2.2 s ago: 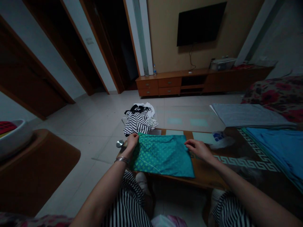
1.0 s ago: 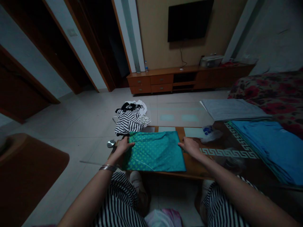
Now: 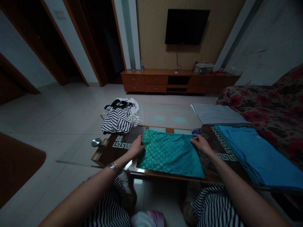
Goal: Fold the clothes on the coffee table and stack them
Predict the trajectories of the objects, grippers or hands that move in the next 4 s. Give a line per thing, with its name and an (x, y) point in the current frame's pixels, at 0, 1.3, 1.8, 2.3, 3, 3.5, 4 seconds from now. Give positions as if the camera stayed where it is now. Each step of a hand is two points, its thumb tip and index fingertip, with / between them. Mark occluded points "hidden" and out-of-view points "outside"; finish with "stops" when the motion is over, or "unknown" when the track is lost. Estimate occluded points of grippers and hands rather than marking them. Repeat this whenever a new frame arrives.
teal patterned shirt: (170, 153) (169, 152) (169, 151) (168, 150) stops
left hand: (142, 147)/(142, 136) (147, 129)/(146, 130) (154, 132)/(153, 128) (155, 152)/(152, 141) (151, 134)/(151, 129) (151, 136)/(151, 129) (153, 137)/(154, 134)
right hand: (191, 140)/(193, 136) (189, 134)/(191, 137) (182, 135)/(181, 133) (176, 141)/(175, 135) (184, 134)/(184, 130) (183, 133)/(185, 128) (180, 133)/(180, 132)

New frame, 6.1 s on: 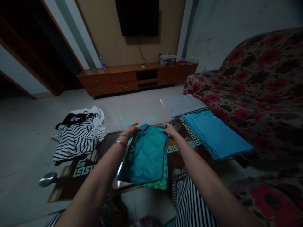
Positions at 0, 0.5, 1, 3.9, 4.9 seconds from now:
teal patterned shirt: (146, 155) (148, 151) (151, 152) (193, 140) (220, 128)
left hand: (141, 129)/(138, 124) (137, 129)/(133, 125) (126, 161)/(123, 155) (175, 114)/(172, 113) (204, 109)/(199, 109)
right hand: (160, 130)/(160, 126) (166, 128)/(165, 125) (172, 133)/(171, 129) (231, 145)/(225, 136) (241, 139)/(237, 138)

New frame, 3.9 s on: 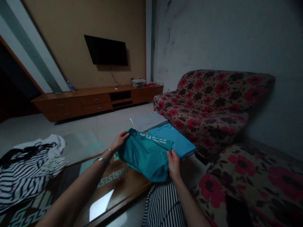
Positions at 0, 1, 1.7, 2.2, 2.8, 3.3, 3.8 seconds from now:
teal patterned shirt: (146, 153) (174, 139) (174, 137) (173, 138) (173, 139) stops
left hand: (131, 135)/(132, 133) (163, 124)/(161, 125) unknown
right hand: (168, 152)/(167, 146) (184, 145)/(184, 145) (176, 148)/(176, 149) (176, 150)/(175, 151) (177, 152)/(176, 154) (190, 142)/(191, 142) (188, 136)/(189, 136)

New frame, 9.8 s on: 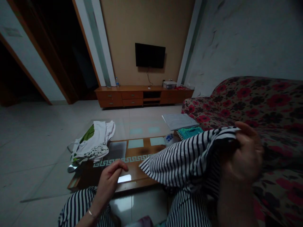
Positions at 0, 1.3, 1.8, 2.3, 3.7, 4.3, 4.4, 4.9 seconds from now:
black and white striped shirt: hidden (143, 138) (141, 141) (141, 141) (146, 142) (146, 144) (147, 147) (148, 151)
left hand: (124, 169)/(127, 171) (120, 142)/(122, 145) (120, 155)/(118, 150) (127, 164)/(120, 156) (115, 155)/(112, 147) (130, 159)/(128, 151) (130, 160)/(129, 153) (137, 139)/(135, 134)

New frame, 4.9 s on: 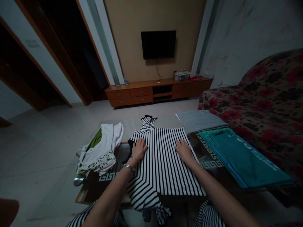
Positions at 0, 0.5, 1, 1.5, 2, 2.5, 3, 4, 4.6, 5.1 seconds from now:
black and white striped shirt: (162, 161) (153, 146) (155, 149) (156, 149) (156, 149) (156, 149) (156, 152) (165, 193) (160, 166) (159, 164)
right hand: (176, 147)/(177, 142) (167, 134)/(167, 130) (175, 144)/(174, 139) (190, 154)/(189, 148) (207, 163)/(203, 159) (196, 180)/(192, 177) (198, 177)/(195, 177) (227, 199)/(218, 197) (183, 143)/(181, 141) (185, 141)/(184, 139)

